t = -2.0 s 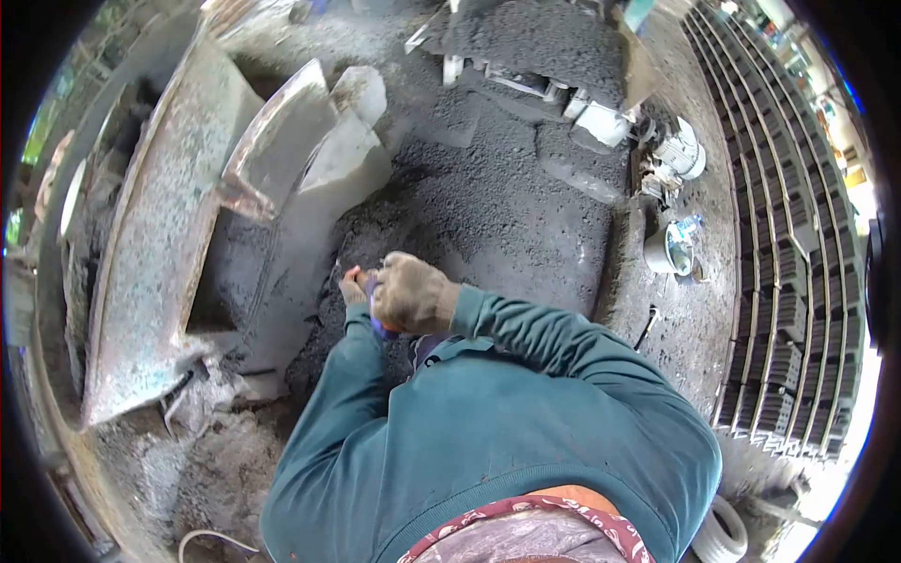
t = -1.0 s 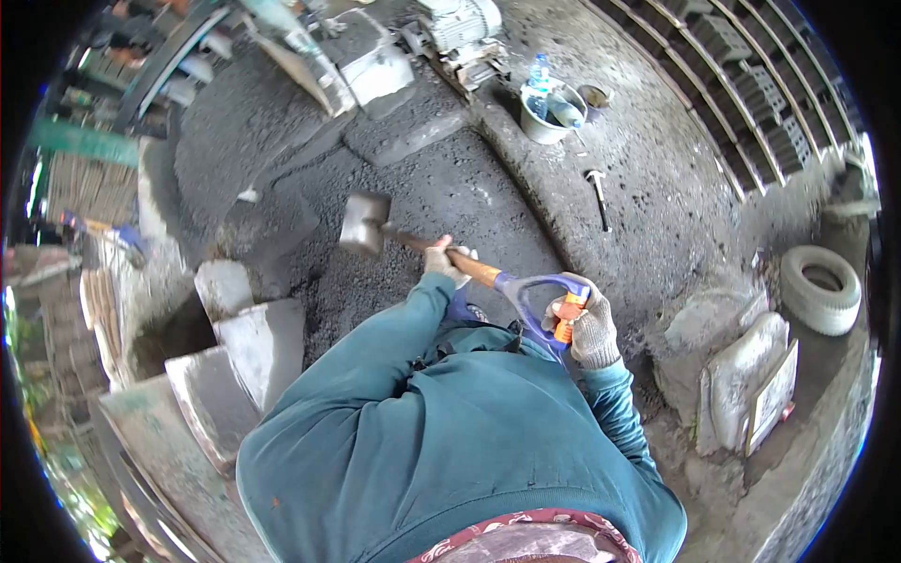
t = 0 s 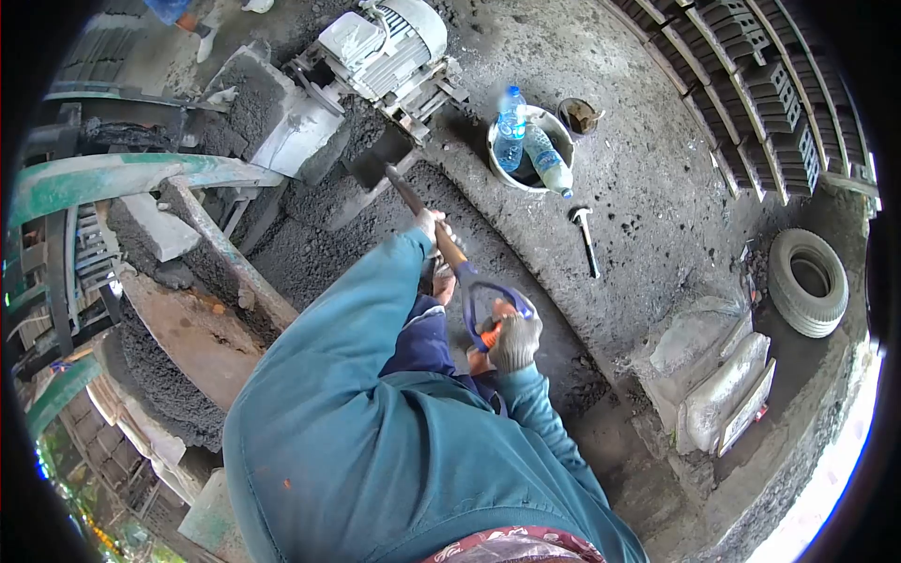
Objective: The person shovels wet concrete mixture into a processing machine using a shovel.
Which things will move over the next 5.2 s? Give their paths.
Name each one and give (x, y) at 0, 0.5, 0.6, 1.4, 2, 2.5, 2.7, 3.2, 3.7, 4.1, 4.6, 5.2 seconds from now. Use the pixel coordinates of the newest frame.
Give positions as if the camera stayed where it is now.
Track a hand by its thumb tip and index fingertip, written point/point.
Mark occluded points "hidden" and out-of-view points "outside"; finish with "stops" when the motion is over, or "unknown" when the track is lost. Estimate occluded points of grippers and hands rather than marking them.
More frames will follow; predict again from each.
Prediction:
wooden shovel with blue and orange handle: (436, 229) (458, 249) (446, 252) (364, 257) (447, 301) (506, 366) (543, 393) (542, 342) (503, 341) (469, 327) (471, 372) (533, 389)
left hand: (444, 215)/(442, 218) (481, 246)/(477, 246) (461, 243)/(459, 244) (363, 239)/(365, 247) (456, 292)/(457, 295) (506, 344)/(503, 347) (553, 389)/(549, 389) (547, 340)/(544, 339) (509, 329)/(507, 331) (477, 318)/(475, 319) (466, 345)/(466, 349) (551, 387)/(549, 388)
right hand: (501, 311)/(507, 298) (557, 332)/(557, 318) (532, 327)/(532, 313) (421, 288)/(420, 270) (537, 357)/(541, 343) (567, 428)/(570, 420) (588, 458)/(590, 456) (586, 409)/(590, 405) (564, 407)/(569, 398) (517, 400)/(522, 391) (542, 425)/(549, 414) (592, 448)/(595, 444)

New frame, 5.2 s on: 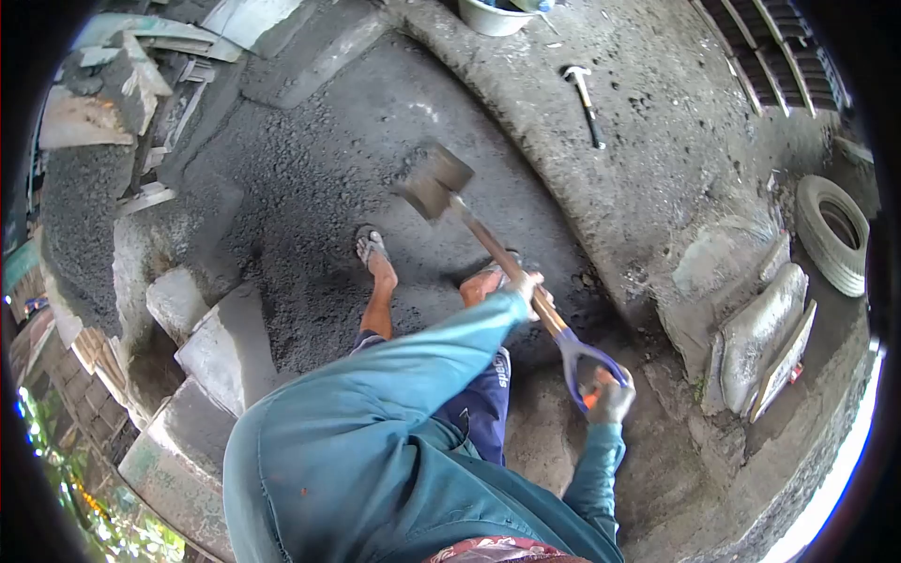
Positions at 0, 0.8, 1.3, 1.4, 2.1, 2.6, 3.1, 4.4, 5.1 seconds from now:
wooden shovel with blue and orange handle: (512, 272) (487, 311) (325, 224) (306, 216) (316, 203) (380, 244) (435, 316) (104, 428) (277, 420)
left hand: (541, 276)/(538, 279) (521, 323)/(517, 324) (347, 233)/(362, 241) (329, 235)/(347, 241) (317, 238)/(323, 252) (392, 227)/(387, 229) (436, 291)/(443, 300) (54, 353)/(63, 352) (244, 458)/(243, 450)
right hand: (605, 373)/(610, 367) (582, 422)/(588, 418) (376, 276)/(386, 260) (346, 267)/(357, 255) (376, 261)/(382, 250) (462, 316)/(466, 315) (588, 366)/(586, 367) (232, 504)/(237, 504) (481, 411)/(502, 397)

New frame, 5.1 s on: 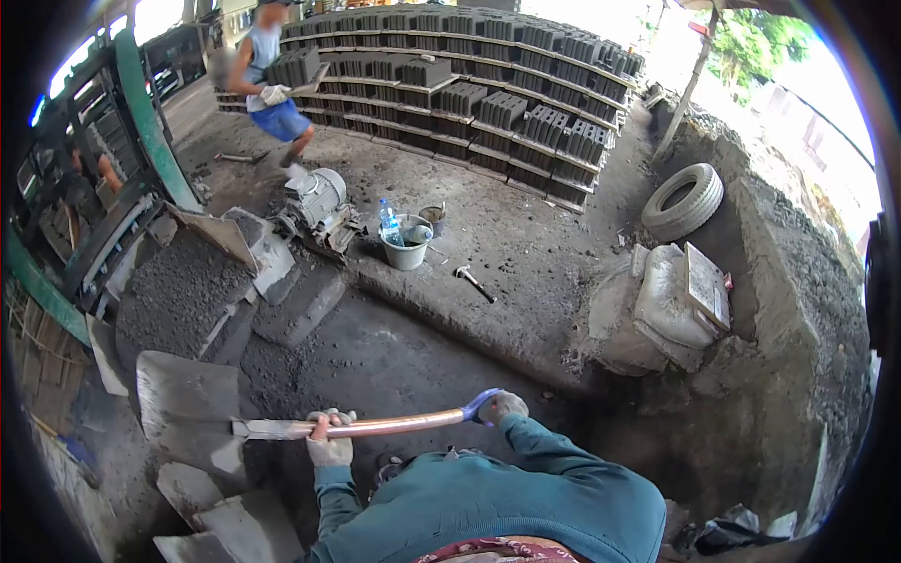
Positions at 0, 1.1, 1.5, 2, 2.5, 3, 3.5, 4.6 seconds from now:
wooden shovel with blue and orange handle: (342, 428) (261, 357) (203, 328) (263, 269) (299, 299) (267, 299) (292, 287) (250, 262)
left hand: (321, 418)/(319, 418) (220, 327)/(223, 335) (175, 297)/(178, 302) (218, 249)/(220, 253) (248, 277)/(254, 284) (250, 282)/(259, 285) (252, 266)/(267, 272) (201, 269)/(232, 260)
right hand: (488, 413)/(497, 403) (442, 366)/(445, 374) (305, 340)/(304, 349) (511, 267)/(498, 278) (480, 297)/(465, 285) (403, 311)/(396, 298) (470, 298)/(454, 283) (484, 145)/(510, 119)

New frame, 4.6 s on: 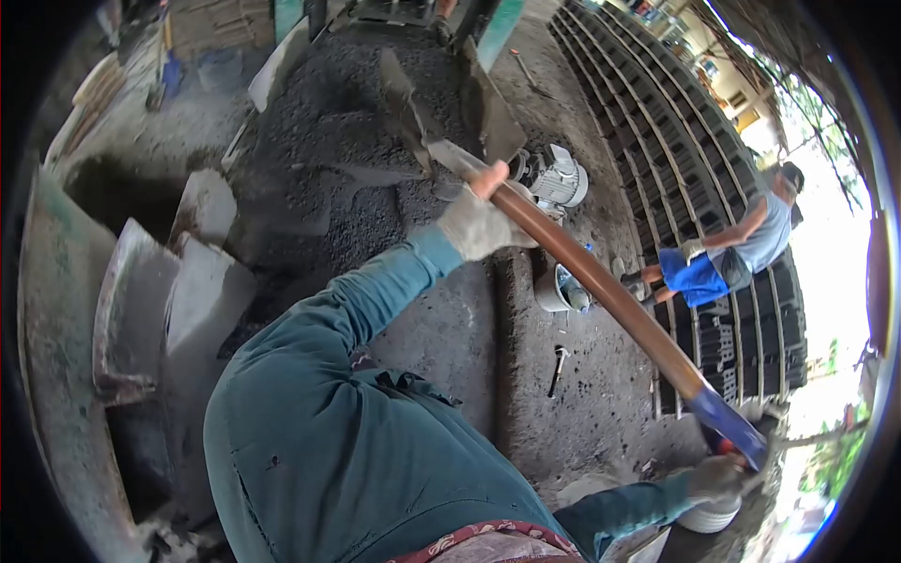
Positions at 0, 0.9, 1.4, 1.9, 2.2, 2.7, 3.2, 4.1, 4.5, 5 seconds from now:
wooden shovel with blue and orange handle: (552, 236) (456, 174) (400, 394) (425, 411) (436, 417) (361, 347) (383, 420) (356, 313) (326, 245) (346, 270)
left hand: (495, 161)/(524, 194) (418, 112)/(422, 123) (366, 345)/(363, 352) (429, 404)/(428, 412) (441, 413)/(439, 419) (367, 334)/(362, 337) (394, 410)/(392, 415) (351, 306)/(360, 323) (326, 238)/(329, 254) (356, 272)/(352, 273)
right hand: (748, 434)/(763, 422) (592, 318)/(595, 315) (531, 456)/(533, 450) (494, 500)/(498, 500) (489, 495)/(493, 494) (415, 422)/(419, 421) (475, 503)/(481, 500) (397, 393)/(400, 393) (333, 286)/(337, 289) (371, 334)/(374, 333)

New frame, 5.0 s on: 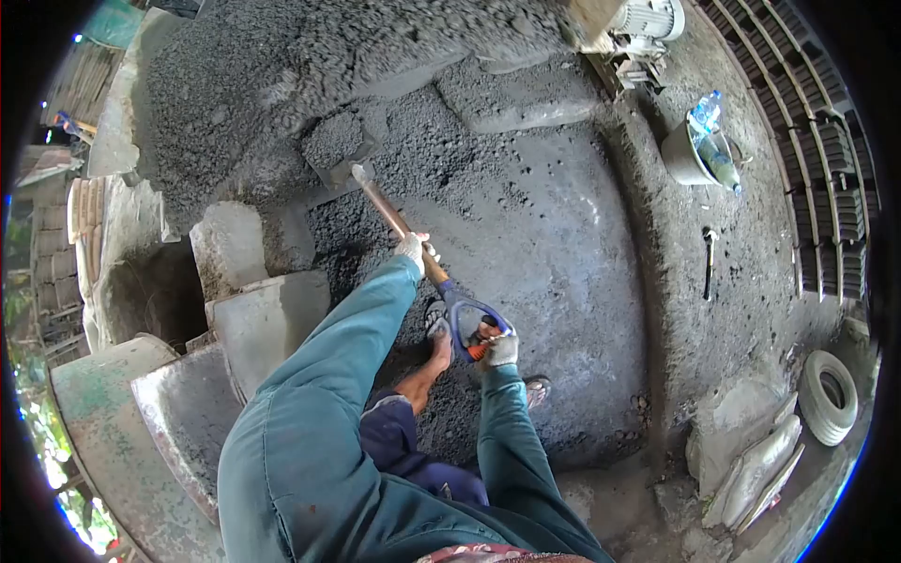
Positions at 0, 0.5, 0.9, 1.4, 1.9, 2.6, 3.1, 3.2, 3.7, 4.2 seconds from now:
wooden shovel with blue and orange handle: (411, 243) (477, 422) (486, 437) (501, 390) (422, 272) (471, 308) (525, 443) (535, 456) (567, 447) (552, 315)
left hand: (428, 235)/(423, 238) (457, 378)/(463, 391) (502, 452)/(500, 459) (510, 372)/(503, 377) (426, 284)/(428, 306) (476, 291)/(474, 302) (537, 433)/(531, 432) (551, 447)/(546, 446) (594, 457)/(588, 456) (549, 306)/(544, 318)
right hand: (482, 326)/(485, 321) (599, 520)/(602, 516) (612, 523)/(614, 515) (543, 500)/(550, 488) (429, 353)/(441, 346) (509, 419)/(512, 413) (563, 501)/(565, 499) (573, 496)/(576, 493) (612, 538)/(614, 536) (613, 408)/(619, 400)

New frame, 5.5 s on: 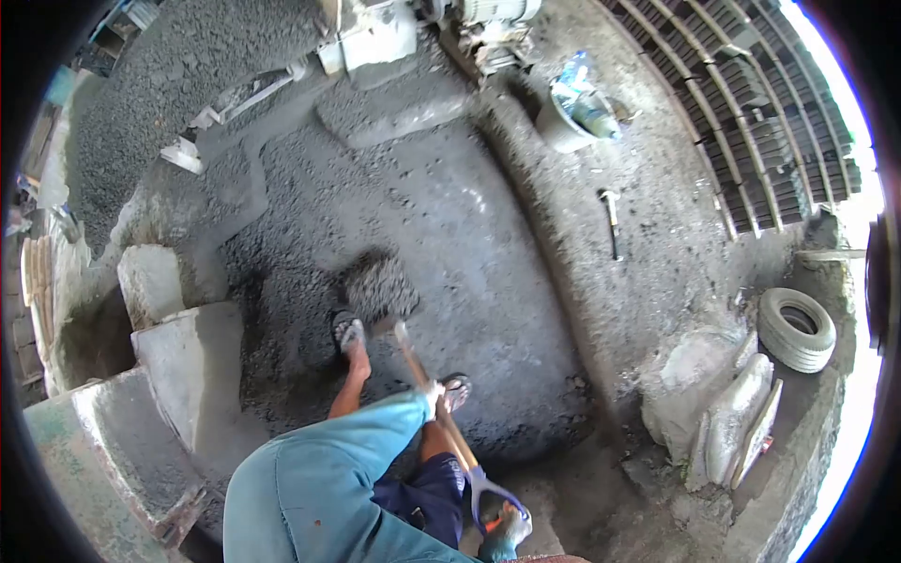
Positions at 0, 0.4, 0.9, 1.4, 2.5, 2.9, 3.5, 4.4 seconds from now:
wooden shovel with blue and orange handle: (435, 401) (410, 424) (412, 416) (291, 307) (360, 332) (436, 445) (381, 447) (216, 241)
left hand: (445, 386)/(442, 387) (427, 418)/(430, 426) (423, 397)/(420, 402) (308, 288)/(305, 300) (365, 316)/(367, 326) (448, 433)/(444, 432) (377, 422)/(382, 427) (223, 223)/(230, 226)
right hand: (510, 505)/(510, 506) (533, 501)/(534, 501) (497, 527)/(501, 521) (298, 400)/(307, 395) (416, 446)/(424, 439) (527, 533)/(525, 534) (575, 465)/(578, 457) (332, 242)/(356, 202)

